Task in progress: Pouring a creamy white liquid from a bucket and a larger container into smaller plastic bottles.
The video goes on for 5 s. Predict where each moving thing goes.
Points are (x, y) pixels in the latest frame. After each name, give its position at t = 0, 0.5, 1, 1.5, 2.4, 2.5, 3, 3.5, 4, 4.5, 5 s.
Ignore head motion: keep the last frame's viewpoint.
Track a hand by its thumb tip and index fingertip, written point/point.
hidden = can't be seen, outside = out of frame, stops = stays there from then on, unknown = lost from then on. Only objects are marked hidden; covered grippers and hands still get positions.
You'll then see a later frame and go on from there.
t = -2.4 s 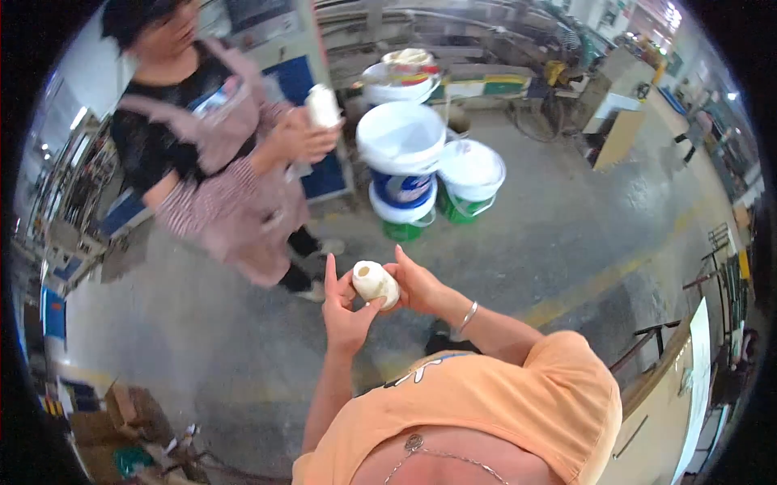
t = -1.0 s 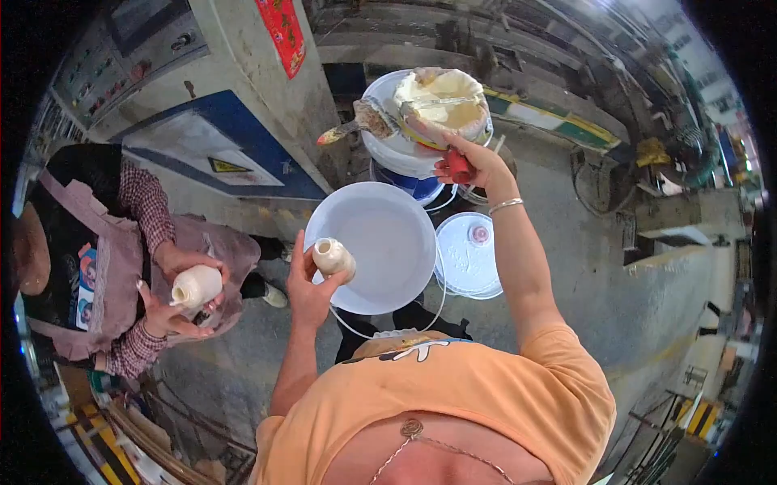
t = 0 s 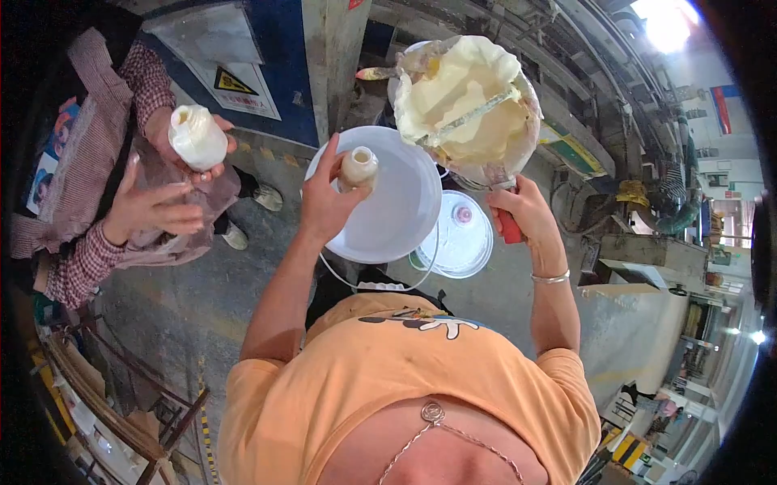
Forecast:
small white plastic bottle: (358, 169) (337, 191) (358, 182) (375, 174) (385, 157) (385, 154) (385, 154) (379, 163) stops
large glue-crusted ladle with red handle: (467, 109) (438, 135) (433, 135) (434, 128) (452, 103) (453, 100) (454, 102) (444, 120) (447, 120) stops
left hand: (368, 189)/(335, 136) (347, 211)/(313, 158) (366, 206)/(336, 151) (380, 197)/(353, 141) (393, 180)/(363, 125) (394, 177)/(363, 123) (391, 177)/(361, 123) (386, 187)/(355, 131) (384, 185)/(357, 131) stops
right hand: (489, 195)/(493, 192) (470, 203)/(473, 203) (478, 212)/(485, 210) (489, 209)/(497, 205) (500, 192)/(506, 183) (502, 190)/(507, 182) (503, 194)/(505, 181) (496, 207)/(500, 195) stops

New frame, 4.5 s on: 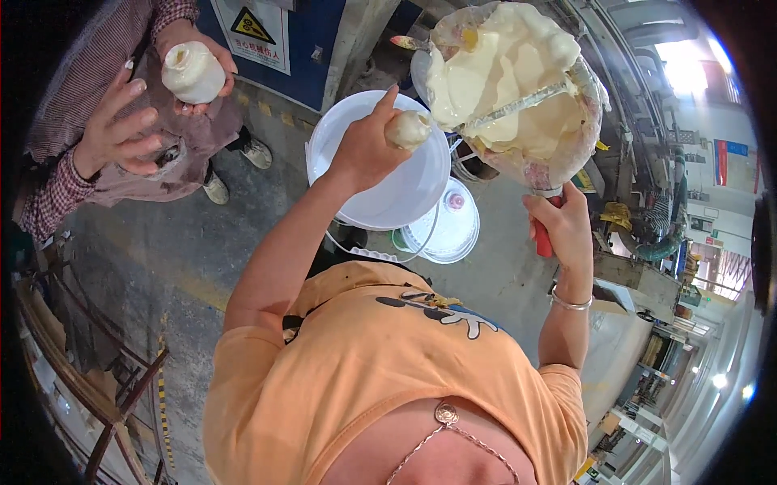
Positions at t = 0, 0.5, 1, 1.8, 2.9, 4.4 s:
small white plastic bottle: (408, 129) (406, 127) (410, 126) (416, 125) (421, 125) (429, 128)
large glue-crusted ladle with red handle: (516, 93) (515, 92) (516, 92) (523, 96) (529, 99) (540, 102)
left hand: (409, 152)/(392, 89) (405, 147)/(390, 88) (410, 147)/(395, 88) (416, 148)/(403, 86) (422, 147)/(411, 87) (429, 150)/(419, 88)
right hand: (527, 199)/(531, 186) (528, 195)/(531, 185) (529, 195)/(531, 185) (535, 199)/(539, 190) (539, 201)/(545, 195) (547, 204)/(552, 194)

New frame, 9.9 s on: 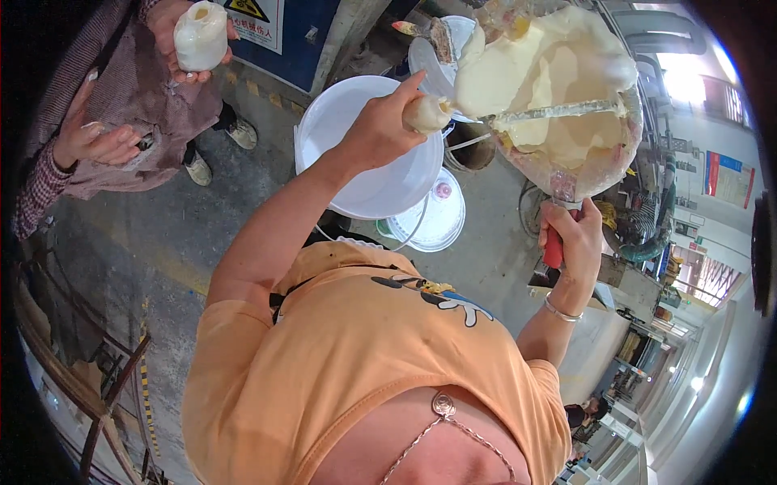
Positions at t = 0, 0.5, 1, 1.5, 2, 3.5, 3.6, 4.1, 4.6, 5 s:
small white plastic bottle: (427, 113) (431, 113) (433, 114) (433, 115) (432, 116) (420, 115) (418, 115) (415, 115) (412, 114) (409, 111)
left hand: (428, 137)/(421, 74) (430, 137)/(424, 73) (434, 139)/(428, 74) (434, 141)/(428, 75) (432, 139)/(425, 74) (421, 140)/(413, 76) (419, 139)/(411, 75) (419, 139)/(410, 77) (414, 138)/(408, 74) (411, 133)/(403, 69)

